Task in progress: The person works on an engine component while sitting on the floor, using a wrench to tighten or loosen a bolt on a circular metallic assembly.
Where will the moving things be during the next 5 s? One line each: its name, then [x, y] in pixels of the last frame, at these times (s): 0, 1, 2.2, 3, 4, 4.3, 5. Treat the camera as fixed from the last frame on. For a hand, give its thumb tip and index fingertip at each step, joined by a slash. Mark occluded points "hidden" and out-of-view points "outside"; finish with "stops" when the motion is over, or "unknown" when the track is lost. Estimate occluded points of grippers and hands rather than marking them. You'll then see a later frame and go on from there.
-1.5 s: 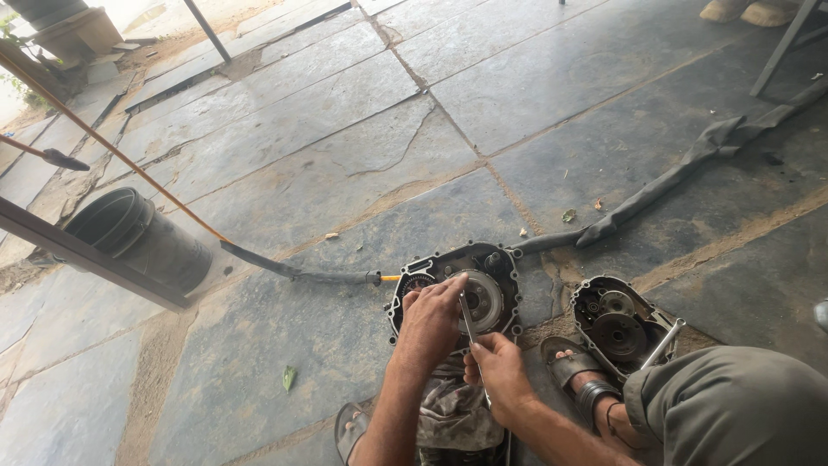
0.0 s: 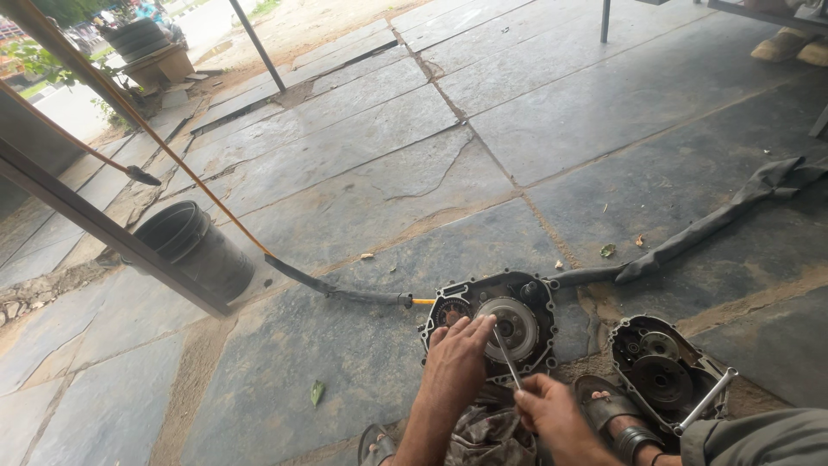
silver ring wrench: [514, 373] [500, 381] [496, 400] [478, 399] [527, 407] [506, 405] [565, 319]
left hand: [468, 344]/[489, 312] [470, 348]/[481, 306] [476, 359]/[493, 332] [478, 381]/[502, 339] [486, 388]/[516, 337] [493, 395]/[516, 335] [480, 376]/[506, 334]
right hand: [514, 391]/[513, 391] [499, 393]/[494, 395] [493, 407]/[489, 406] [470, 409]/[460, 419] [526, 399]/[522, 402] [500, 392]/[490, 397] [560, 323]/[560, 319]

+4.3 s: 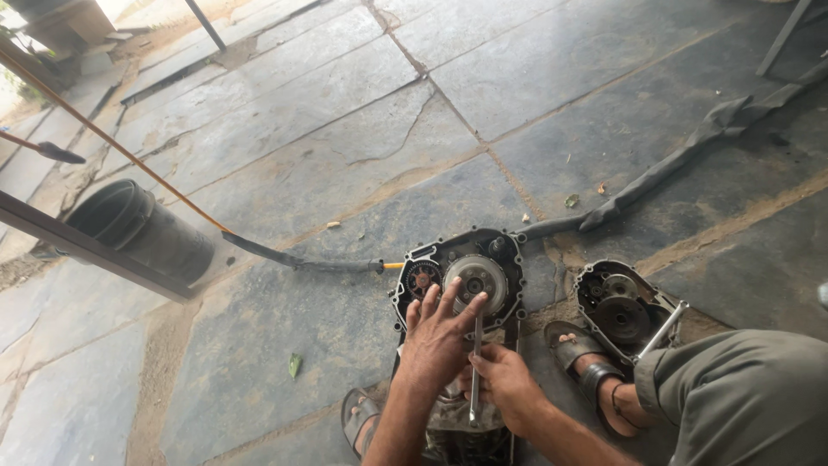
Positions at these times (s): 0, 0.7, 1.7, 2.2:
silver ring wrench: [476, 364] [530, 278] [493, 354] [537, 294]
left hand: [463, 355]/[484, 297] [450, 338]/[474, 296] [463, 331]/[456, 292] [463, 335]/[456, 293]
right hand: [470, 352]/[461, 358] [526, 282]/[526, 278] [488, 339]/[482, 349] [530, 307]/[531, 314]

